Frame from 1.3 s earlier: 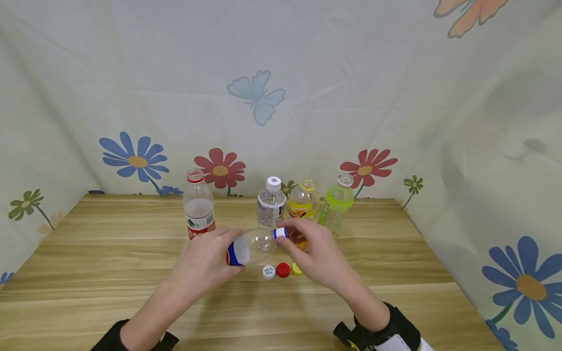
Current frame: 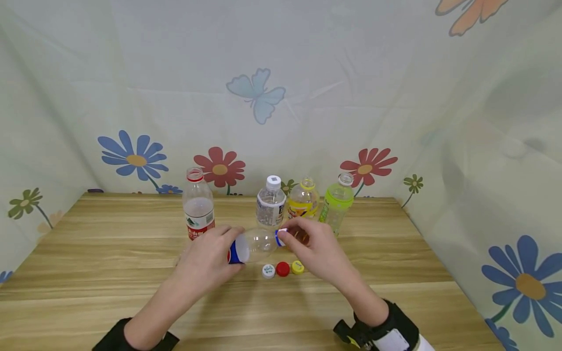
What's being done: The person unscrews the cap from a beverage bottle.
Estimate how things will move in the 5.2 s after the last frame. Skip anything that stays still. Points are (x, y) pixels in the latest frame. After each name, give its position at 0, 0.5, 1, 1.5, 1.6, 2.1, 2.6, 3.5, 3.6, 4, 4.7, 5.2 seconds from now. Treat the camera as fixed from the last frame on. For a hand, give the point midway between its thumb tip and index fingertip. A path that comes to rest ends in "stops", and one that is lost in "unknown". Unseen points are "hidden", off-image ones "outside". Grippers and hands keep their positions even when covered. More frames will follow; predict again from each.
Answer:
clear Pepsi bottle with blue label: (235, 250) (235, 249) (235, 249) (235, 250) (236, 250) (234, 250) (232, 249) (230, 236) (230, 236) (229, 232) (234, 220) (238, 216)
blue and white Pepsi cap: (283, 236) (282, 236) (282, 236) (282, 237) (282, 237) (281, 237) (287, 234) (307, 255) (308, 257) (310, 263) (312, 266) (313, 267)
left hand: (251, 247) (250, 247) (250, 247) (251, 247) (251, 248) (249, 247) (247, 246) (244, 232) (244, 231) (243, 226) (245, 211) (246, 206)
right hand: (283, 231) (283, 236) (282, 235) (284, 235) (284, 236) (283, 238) (287, 235) (307, 254) (309, 256) (313, 262) (315, 266) (317, 267)

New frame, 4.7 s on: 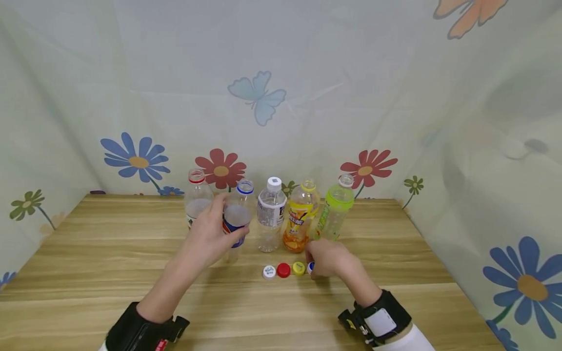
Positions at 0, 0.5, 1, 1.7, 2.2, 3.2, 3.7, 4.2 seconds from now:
white water bottle cap: (274, 183) (274, 183) (274, 183) (274, 183) (274, 183) (275, 191) (275, 194) (280, 194)
left hand: (245, 212) (247, 207) (242, 200) (242, 197) (242, 199) (242, 203) (239, 205) (245, 213)
right hand: (315, 267) (317, 268) (304, 249) (288, 225) (280, 199) (274, 196) (274, 204) (276, 204)

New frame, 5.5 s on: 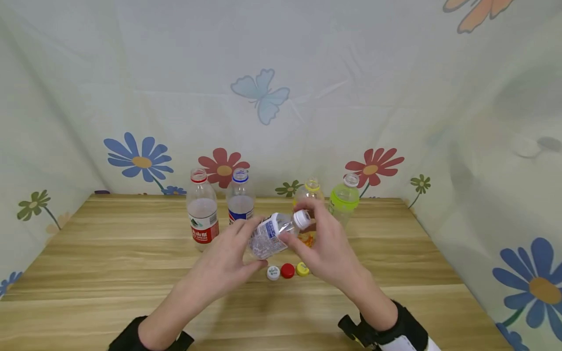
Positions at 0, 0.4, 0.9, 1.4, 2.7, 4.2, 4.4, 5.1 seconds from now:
clear water bottle with white label: (268, 237) (267, 235) (266, 239) (266, 240) (261, 240) (257, 246) stops
white water bottle cap: (302, 219) (300, 217) (300, 223) (299, 224) (295, 228) (291, 234) stops
left hand: (272, 239) (268, 239) (267, 241) (266, 241) (262, 242) (258, 249) stops
right hand: (292, 218) (301, 219) (300, 224) (300, 225) (297, 230) (294, 237) (293, 237) (291, 230)

